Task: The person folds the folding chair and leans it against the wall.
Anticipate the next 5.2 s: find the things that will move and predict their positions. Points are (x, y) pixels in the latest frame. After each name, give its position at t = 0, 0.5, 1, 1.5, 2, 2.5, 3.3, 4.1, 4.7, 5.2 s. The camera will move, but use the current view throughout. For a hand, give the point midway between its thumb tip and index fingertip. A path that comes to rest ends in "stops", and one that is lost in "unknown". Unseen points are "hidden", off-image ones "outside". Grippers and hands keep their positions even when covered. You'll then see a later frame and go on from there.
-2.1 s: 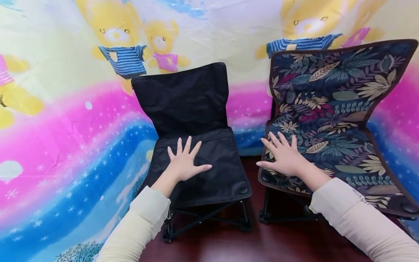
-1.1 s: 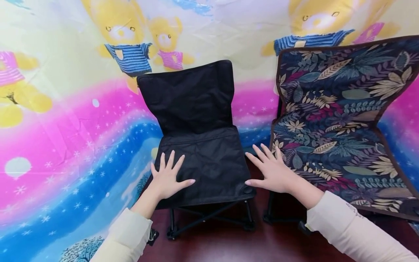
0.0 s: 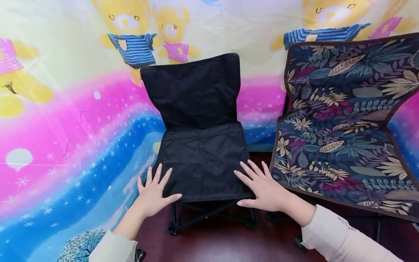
right hand: (238, 187) (240, 195) (240, 196) (244, 196) (248, 196) (252, 196) (254, 193) (254, 192) (253, 190) (252, 187)

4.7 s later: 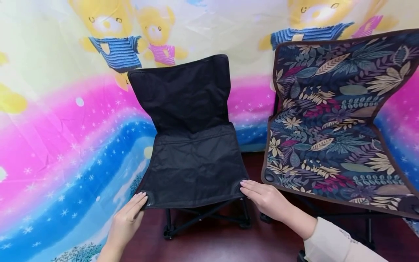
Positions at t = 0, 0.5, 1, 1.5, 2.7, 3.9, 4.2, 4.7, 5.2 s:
left hand: (147, 204) (148, 200) (149, 199) (149, 197) (154, 188) (156, 181) (158, 178) stops
right hand: (247, 193) (245, 190) (244, 189) (243, 187) (241, 181) (236, 173) (236, 172) (234, 171) (232, 169)

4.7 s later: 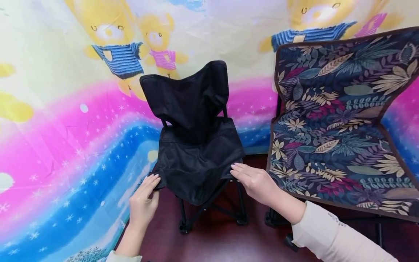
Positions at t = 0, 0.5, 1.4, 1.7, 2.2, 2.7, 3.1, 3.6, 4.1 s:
left hand: (160, 182) (161, 180) (164, 175) (164, 174) (166, 171) (167, 170) (169, 168) (171, 165) (173, 163)
right hand: (236, 175) (234, 174) (231, 171) (230, 169) (229, 166) (228, 165) (225, 163) stops

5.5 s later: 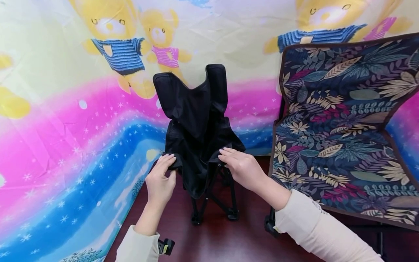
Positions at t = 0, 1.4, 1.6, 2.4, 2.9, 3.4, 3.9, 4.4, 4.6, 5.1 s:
left hand: (177, 161) (181, 155) (182, 155) (185, 153) (188, 153) (189, 152) (192, 152) (194, 151) stops

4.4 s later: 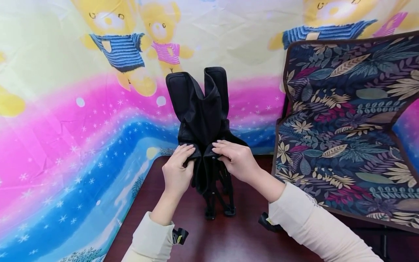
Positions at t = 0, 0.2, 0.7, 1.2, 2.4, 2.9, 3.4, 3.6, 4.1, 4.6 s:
left hand: (196, 151) (196, 151) (199, 151) (199, 151) (198, 153) (197, 153) (191, 154) (186, 156) (183, 171) (188, 186)
right hand: (217, 153) (216, 153) (216, 153) (216, 152) (217, 154) (221, 154) (228, 155) (232, 156) (234, 170) (237, 181)

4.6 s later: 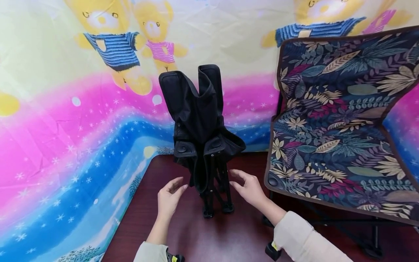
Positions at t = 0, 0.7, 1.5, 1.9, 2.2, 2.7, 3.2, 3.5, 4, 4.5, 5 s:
black folding chair: (201, 136) (201, 136) (201, 136) (201, 137) (201, 136) (202, 134) (202, 132) (203, 130) (202, 129) (202, 128) (201, 124)
left hand: (184, 183) (201, 193) (207, 194) (207, 193) (207, 193) (208, 191) (208, 188) (209, 186) (209, 184) (208, 181) (207, 178)
right hand: (232, 177) (233, 186) (230, 189) (229, 186) (229, 186) (230, 184) (229, 181) (229, 180) (230, 178) (229, 176) (229, 174)

